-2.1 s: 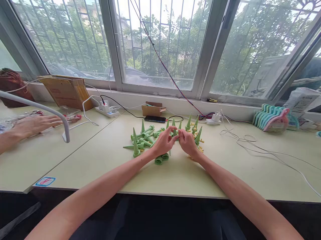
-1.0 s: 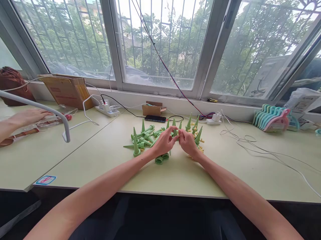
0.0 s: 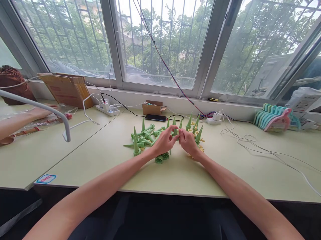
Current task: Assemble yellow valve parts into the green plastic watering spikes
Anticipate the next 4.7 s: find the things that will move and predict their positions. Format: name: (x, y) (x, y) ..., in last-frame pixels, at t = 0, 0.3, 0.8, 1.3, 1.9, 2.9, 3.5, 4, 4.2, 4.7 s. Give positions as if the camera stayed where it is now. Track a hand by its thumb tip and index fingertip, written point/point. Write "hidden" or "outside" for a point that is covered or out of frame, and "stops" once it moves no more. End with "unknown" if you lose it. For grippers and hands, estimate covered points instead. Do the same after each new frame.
left hand: (178, 136)/(178, 131) (178, 136)/(178, 131) (178, 136)/(178, 131) (178, 136)/(178, 131) (178, 136)/(178, 131) (177, 138)/(178, 125) (177, 136)/(179, 132) (174, 127)/(174, 130) (176, 128)/(175, 132) (178, 130)/(176, 132)

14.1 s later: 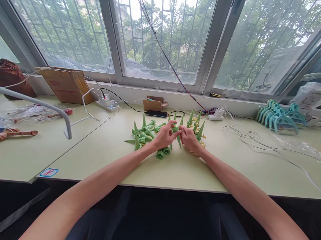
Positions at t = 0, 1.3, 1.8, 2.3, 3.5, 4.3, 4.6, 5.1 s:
left hand: (180, 132)/(177, 125) (180, 132)/(178, 125) (180, 132)/(178, 126) (180, 133)/(177, 131) (181, 133)/(178, 133) stops

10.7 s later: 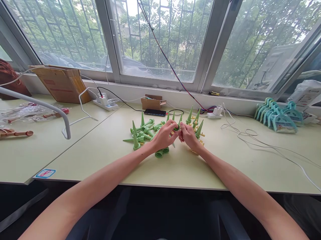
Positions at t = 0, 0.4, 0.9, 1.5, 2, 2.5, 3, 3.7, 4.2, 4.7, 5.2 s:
left hand: (179, 132)/(178, 132) (177, 128)/(176, 132) (177, 126)/(174, 129) (176, 123)/(171, 127) (176, 124)/(172, 126) (176, 125)/(173, 128) (175, 126)/(174, 129) stops

